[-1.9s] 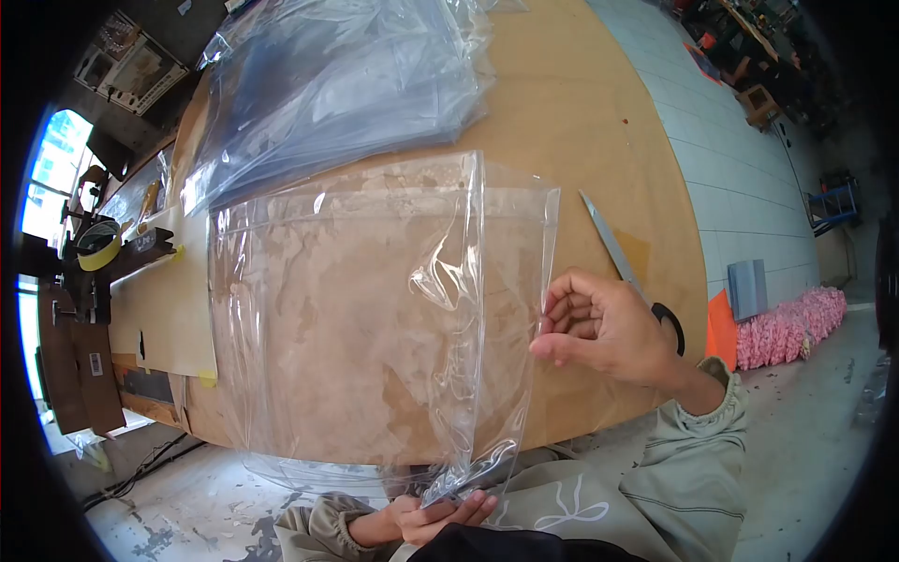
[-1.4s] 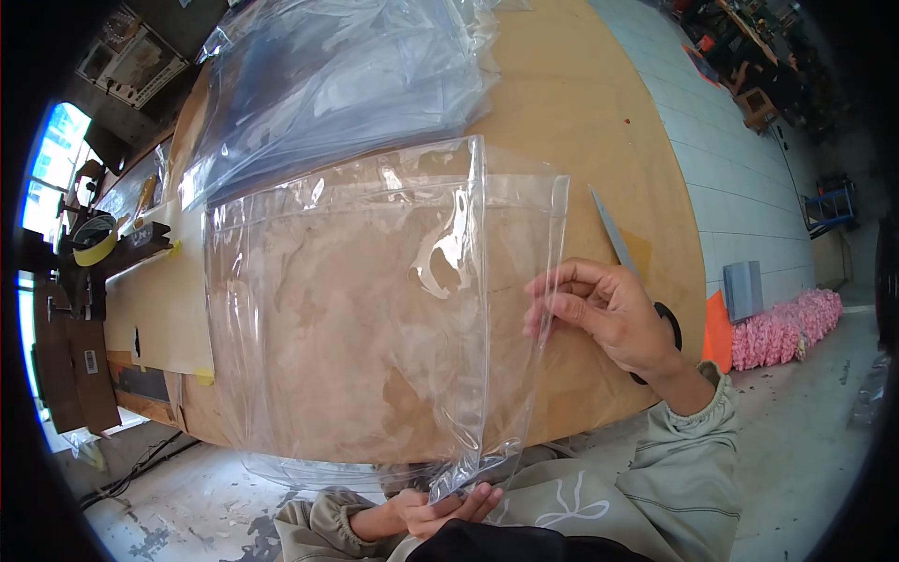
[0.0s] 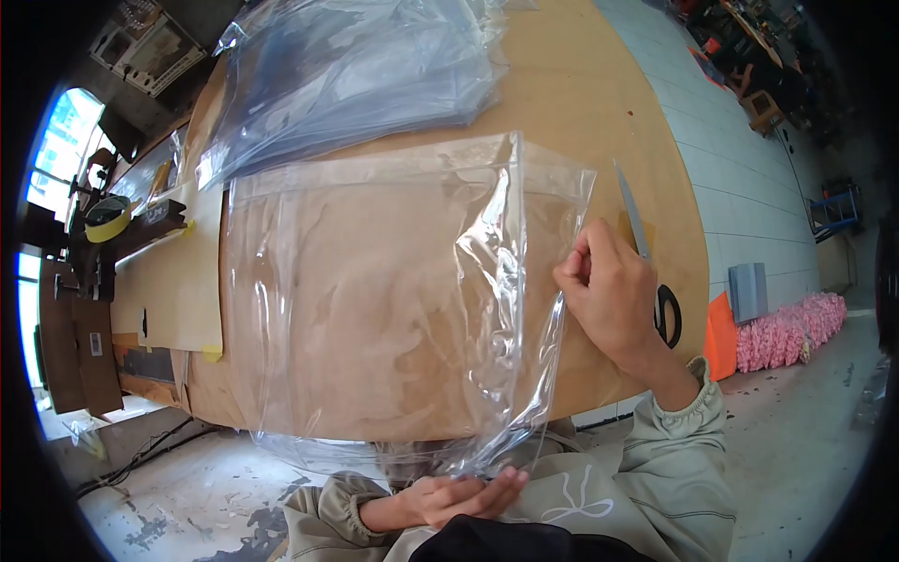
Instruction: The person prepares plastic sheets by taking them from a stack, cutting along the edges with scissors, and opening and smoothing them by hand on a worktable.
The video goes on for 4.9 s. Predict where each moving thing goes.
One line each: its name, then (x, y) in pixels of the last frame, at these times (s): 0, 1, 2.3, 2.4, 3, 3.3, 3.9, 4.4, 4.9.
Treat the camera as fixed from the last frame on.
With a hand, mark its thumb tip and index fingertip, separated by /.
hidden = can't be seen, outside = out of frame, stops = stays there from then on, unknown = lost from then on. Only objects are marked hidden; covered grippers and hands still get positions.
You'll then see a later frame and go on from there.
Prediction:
clear plastic sheet: (396, 298) (396, 285) (420, 283) (417, 282) (420, 288) (418, 291) (416, 291) (412, 289) (413, 278)
black-handled scissors: (646, 261) (646, 261) (622, 424) (621, 424) (621, 425) (622, 423) (623, 423) (660, 298) (650, 278)
left hand: (491, 485)/(517, 478) (547, 419)/(562, 404) (566, 395)/(577, 389) (565, 391)/(577, 389) (569, 400)/(582, 378) (570, 397)/(582, 381) (572, 395)/(582, 383) (563, 389)/(581, 375) (560, 396)/(584, 381)
right hand: (570, 254)/(584, 253) (566, 361)/(572, 324) (607, 457)/(634, 433) (607, 453)/(631, 433) (597, 473)/(617, 449) (599, 474)/(618, 449) (598, 477)/(618, 451) (662, 349)/(680, 316) (600, 362)/(605, 354)

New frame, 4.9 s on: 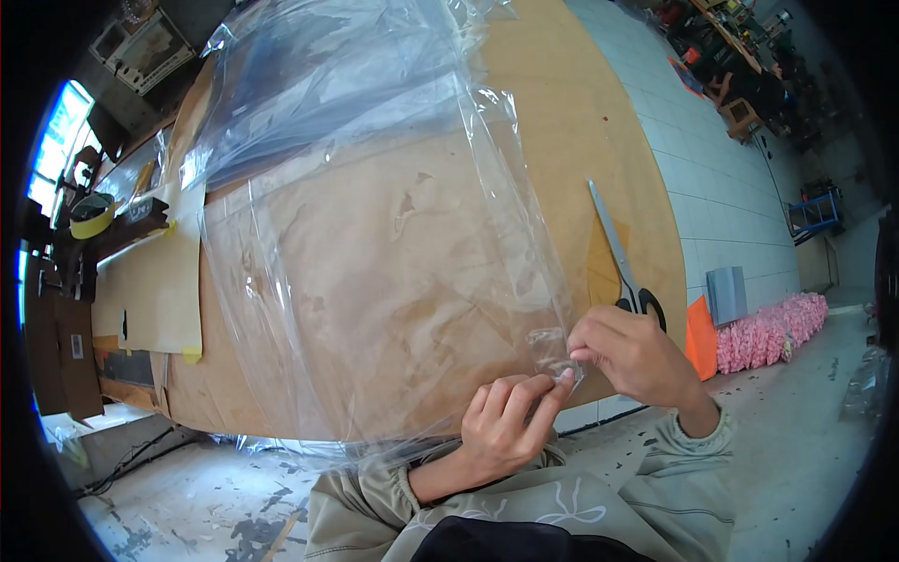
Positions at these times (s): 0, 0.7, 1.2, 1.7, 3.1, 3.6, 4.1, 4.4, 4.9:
black-handled scissors: (625, 274) (624, 274) (629, 408) (594, 414) (594, 399) (595, 390) (606, 383) (650, 305) (629, 274)
right hand: (578, 358)/(583, 350) (625, 314)/(642, 274) (599, 465)/(614, 409) (567, 459)/(592, 431) (570, 443)/(588, 414) (570, 436)/(588, 406) (584, 427)/(603, 401) (644, 349)/(662, 323) (561, 313)/(564, 299)

